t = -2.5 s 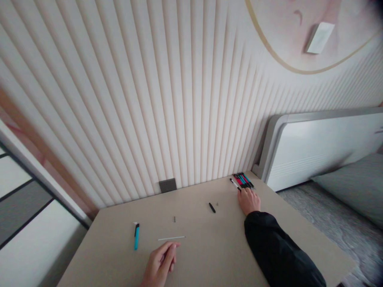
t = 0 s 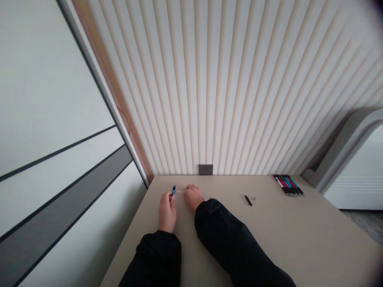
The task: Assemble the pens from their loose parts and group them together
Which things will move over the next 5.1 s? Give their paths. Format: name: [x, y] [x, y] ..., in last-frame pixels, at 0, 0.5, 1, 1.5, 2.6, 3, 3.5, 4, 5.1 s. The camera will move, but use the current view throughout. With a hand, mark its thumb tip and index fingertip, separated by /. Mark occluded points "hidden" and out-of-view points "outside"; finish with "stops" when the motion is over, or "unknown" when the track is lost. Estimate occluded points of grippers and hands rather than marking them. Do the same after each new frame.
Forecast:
turquoise pen barrel: [174, 193] [172, 194] [204, 206] [207, 207] [213, 217] [194, 202] [203, 210] [205, 215] [200, 210]
small pen spring: [211, 198] [211, 198] [211, 198] [211, 198] [211, 198] [211, 198] [211, 198] [211, 198] [224, 203]
small white pen clicker piece: [180, 192] [195, 200] [215, 211] hidden hidden hidden hidden hidden hidden
left hand: [174, 196]/[175, 193] [173, 196]/[164, 187] [203, 206]/[196, 200] [205, 208]/[198, 203] [216, 220]/[219, 220] [195, 206]/[196, 198] [204, 213]/[208, 208] [208, 216]/[209, 214] [202, 210]/[204, 211]
right hand: [181, 195]/[183, 193] [183, 194]/[182, 197] [218, 210]/[215, 205] [218, 211]/[217, 207] [219, 215]/[216, 207] [221, 214]/[219, 214] [226, 208]/[224, 211] [227, 209]/[225, 212] [228, 202]/[225, 204]

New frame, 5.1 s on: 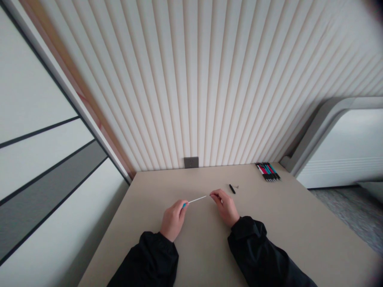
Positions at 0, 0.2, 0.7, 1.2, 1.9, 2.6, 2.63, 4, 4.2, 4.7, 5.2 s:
thin white ink refill: [197, 199] [199, 200] [201, 200] [200, 202] [202, 204] [200, 208] [200, 208] [201, 208] hidden hidden hidden
black pen grip section: [232, 189] [232, 189] [232, 189] [232, 189] [232, 189] [232, 189] [232, 189] [210, 205] [206, 209] [204, 213] [205, 213]
left hand: [187, 206]/[189, 206] [189, 207]/[191, 207] [189, 207]/[190, 208] [190, 207]/[192, 208] [191, 208]/[192, 205] [197, 212]/[198, 215] [197, 212]/[198, 214] [197, 212]/[198, 214] [198, 214]/[200, 215] [202, 218]/[201, 216] [199, 216]/[200, 215]
right hand: [213, 195]/[210, 197] [213, 196]/[210, 198] [214, 197]/[211, 199] [212, 198]/[209, 201] [213, 204]/[212, 207] [205, 214]/[204, 199] [207, 211]/[206, 197] [216, 206]/[210, 204] [212, 210]/[207, 208] [207, 212]/[206, 212] [208, 213]/[207, 215]

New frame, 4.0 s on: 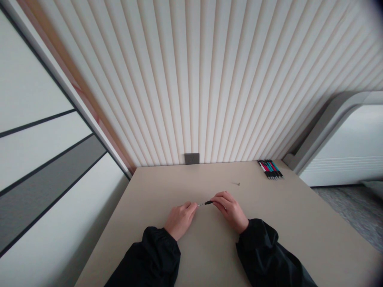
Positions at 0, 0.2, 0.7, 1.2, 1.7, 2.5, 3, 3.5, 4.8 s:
black pen grip section: [209, 203] [205, 206] [203, 210] [204, 210] [204, 212] [206, 208] [205, 206] [206, 206] [213, 217]
silver pen tip cone: [239, 184] [239, 184] [239, 184] [239, 184] [239, 184] [239, 184] [227, 195] [213, 206] hidden
left hand: [196, 208]/[197, 210] [197, 210]/[199, 211] [201, 214]/[200, 212] [198, 213]/[199, 211] [200, 214]/[197, 213] [197, 210]/[201, 206] [198, 210]/[199, 208] [199, 210]/[200, 208] [201, 218]/[207, 214]
right hand: [215, 203]/[209, 201] [211, 207]/[206, 205] [206, 209]/[206, 208] [207, 210]/[207, 212] [206, 215]/[205, 211] [213, 201]/[214, 212] [230, 188]/[228, 183] [215, 206]/[213, 206] [217, 212]/[223, 231]

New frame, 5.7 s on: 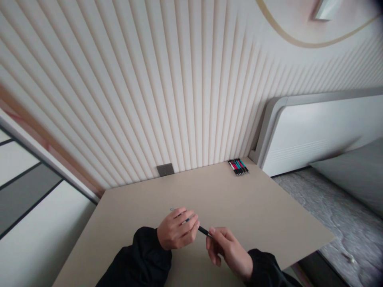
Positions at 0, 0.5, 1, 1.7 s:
turquoise pen barrel: [188, 221] [194, 204] [188, 200] [177, 198]
black pen grip section: [204, 231] [204, 221] [193, 217] [172, 220]
left hand: [196, 228]/[199, 228] [190, 213]/[184, 192] [195, 202]/[195, 201] [155, 210]/[162, 217]
right hand: [209, 230]/[210, 250] [210, 223]/[207, 242] [191, 218]/[187, 212] [175, 188]/[180, 204]

